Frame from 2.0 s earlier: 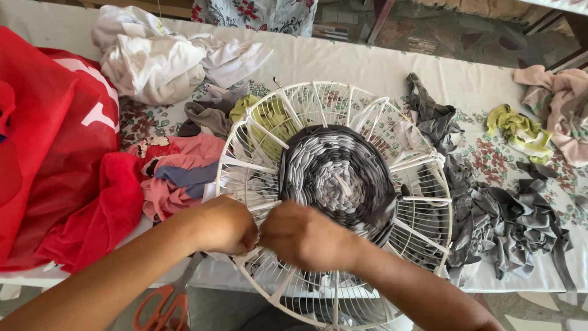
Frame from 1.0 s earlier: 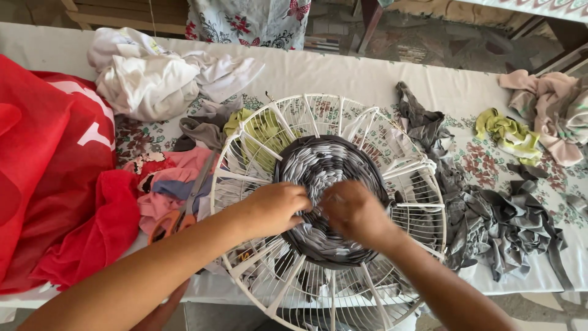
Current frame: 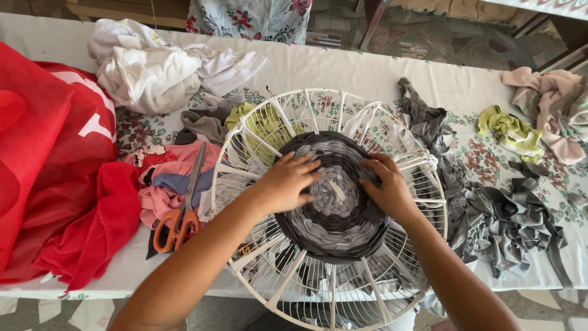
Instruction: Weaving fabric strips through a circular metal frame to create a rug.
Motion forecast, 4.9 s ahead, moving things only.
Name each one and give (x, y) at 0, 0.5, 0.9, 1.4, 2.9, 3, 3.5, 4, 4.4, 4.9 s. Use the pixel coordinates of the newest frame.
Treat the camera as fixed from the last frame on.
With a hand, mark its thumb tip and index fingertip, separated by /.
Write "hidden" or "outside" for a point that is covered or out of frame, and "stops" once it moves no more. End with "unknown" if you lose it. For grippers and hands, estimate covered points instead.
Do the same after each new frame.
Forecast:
orange-handled scissors: (187, 202) (198, 182) (192, 198) (332, 205) (424, 212) (430, 213) (431, 222) (414, 207) (405, 203) (404, 203)
left hand: (312, 197)/(322, 175) (199, 164)/(192, 165) (202, 150)/(189, 153) (315, 124)/(326, 146) (377, 183)/(369, 191) (375, 178)/(364, 187) (375, 171)/(369, 179) (385, 177)/(374, 184) stops
right hand: (361, 184)/(360, 163) (355, 188)/(358, 166) (337, 205)/(328, 189) (339, 232)/(333, 199) (427, 239)/(426, 207) (436, 246)/(437, 214) (446, 257)/(445, 224) (423, 231)/(427, 204) (412, 228)/(424, 200) (410, 225)/(419, 200)

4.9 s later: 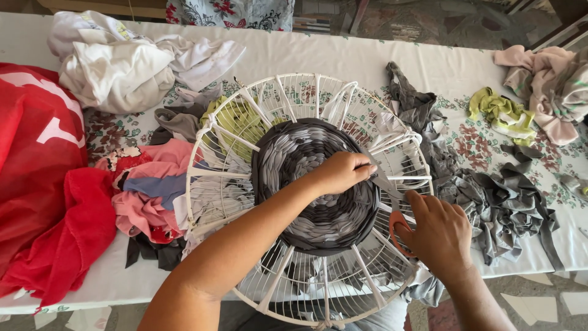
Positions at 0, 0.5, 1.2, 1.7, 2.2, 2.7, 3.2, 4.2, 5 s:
orange-handled scissors: (395, 196) (419, 193) (423, 188) (417, 187) (409, 186) (406, 187) (352, 196) (341, 183) (337, 179)
small dark grey fabric scrap: (374, 172) (375, 166) (385, 160) (384, 158) (391, 160) (240, 97) (215, 116) (160, 158) (160, 158)
left hand: (372, 171)/(367, 177) (371, 156)/(365, 162) (387, 147)/(378, 146) (388, 149)/(383, 146) (397, 160)/(391, 155) (232, 84)/(236, 99) (199, 148)/(201, 140) (258, 209)/(263, 200) (297, 221)/(293, 174)
right hand: (402, 218)/(411, 192) (433, 223)/(431, 190) (439, 208)/(425, 183) (432, 214)/(426, 181) (424, 209)/(417, 179) (412, 218)/(407, 183) (362, 213)/(367, 197) (302, 251)/(305, 237) (351, 209)/(344, 179)

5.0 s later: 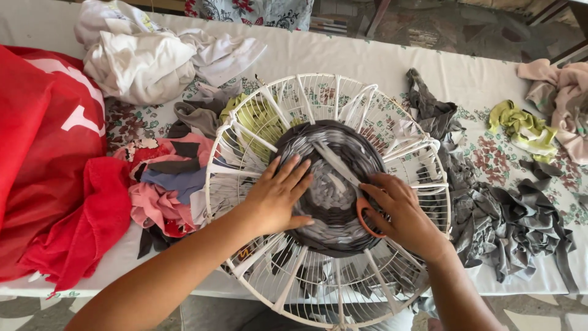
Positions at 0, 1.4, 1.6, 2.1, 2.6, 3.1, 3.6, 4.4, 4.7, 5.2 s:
round white wire frame with grey woven rug: (330, 192) (332, 194) (332, 194) (354, 172) (347, 175) (341, 177) stops
orange-handled scissors: (355, 184) (389, 187) (392, 183) (430, 144) (370, 138) (363, 175) stops
white fabric strip: (255, 136) (255, 136) (255, 136) (258, 164) (268, 202) (264, 206) (249, 216) (240, 210) (237, 207) (231, 203)
left hand: (311, 223)/(309, 176) (230, 147)/(227, 116) (228, 143)/(225, 125) (228, 187)/(219, 180) (240, 235)/(229, 234) (225, 222)/(235, 200) (234, 225)/(240, 221) (231, 216)/(234, 204) (248, 230)/(244, 221) (257, 238)/(243, 223)
right hand: (366, 214)/(361, 184) (386, 220)/(391, 189) (389, 213)/(391, 182) (435, 164)/(440, 130) (388, 155)/(386, 131) (379, 205)/(374, 179) (273, 234)/(259, 215) (269, 230)/(261, 220) (271, 227)/(261, 217) (260, 226)/(250, 221)

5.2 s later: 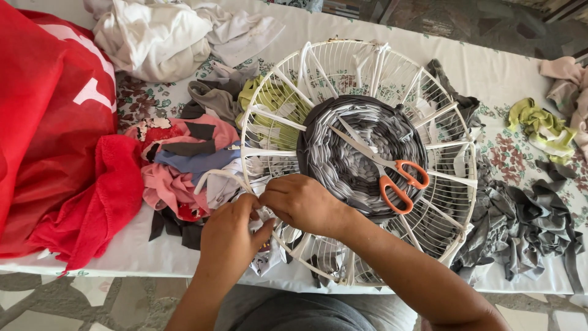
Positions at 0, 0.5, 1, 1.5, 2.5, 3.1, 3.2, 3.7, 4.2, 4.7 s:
white fabric strip: (244, 187) (249, 193) (247, 191) (252, 192) (252, 195) stops
left hand: (269, 223)/(255, 207) (264, 222)/(258, 208) (265, 224)/(256, 205) (266, 219)/(260, 205) (263, 218)/(263, 211) stops
right hand: (274, 211)/(265, 204) (278, 209)/(268, 206) (275, 214)/(267, 208) (276, 208)/(271, 206) (279, 209)/(269, 205) (278, 212)/(279, 212) (280, 213)/(278, 212) (279, 208)/(273, 206) (279, 214)/(279, 209) (277, 213)/(279, 211)

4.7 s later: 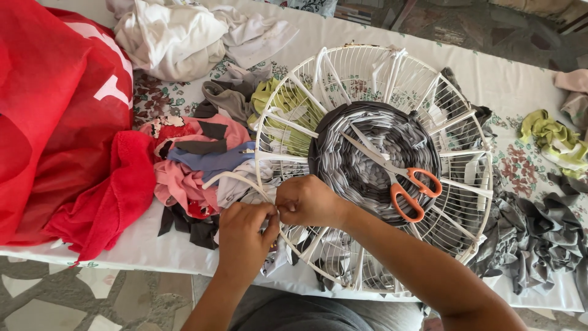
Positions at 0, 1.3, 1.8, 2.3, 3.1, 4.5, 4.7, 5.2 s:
right hand: (285, 212)/(286, 209) (288, 186)/(279, 182) (290, 211)/(283, 208) (285, 210)/(286, 206) (283, 209)/(281, 208) (286, 215)/(285, 209) (287, 211)/(285, 205) (286, 213)/(275, 213)

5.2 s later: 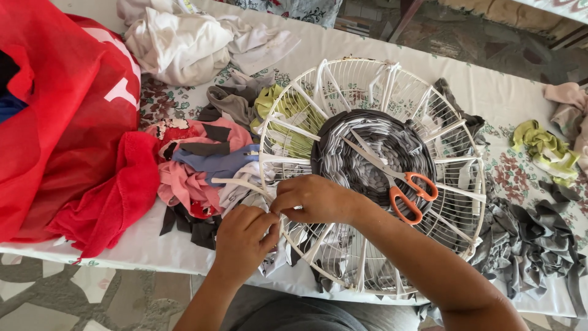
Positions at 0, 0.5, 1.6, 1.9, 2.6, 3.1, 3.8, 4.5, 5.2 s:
white fabric strip: (264, 194) (265, 200) (293, 201) (292, 202) (303, 203) (286, 216) (309, 244) (318, 236) (317, 236)
left hand: (275, 224)/(276, 219) (283, 233)/(281, 228) (280, 230)/(283, 217) (276, 225)/(279, 220) (289, 212)/(290, 209) (266, 214)/(267, 229) (306, 204)/(305, 218) (320, 187)/(316, 185) (321, 180)/(314, 178)
right hand: (289, 213)/(279, 213) (294, 191)/(281, 188) (323, 168)/(309, 159) (325, 206)/(305, 184) (320, 199)/(314, 195) (321, 202)/(315, 193) (330, 196)/(323, 195) (327, 230)/(323, 230) (337, 223)/(332, 220)

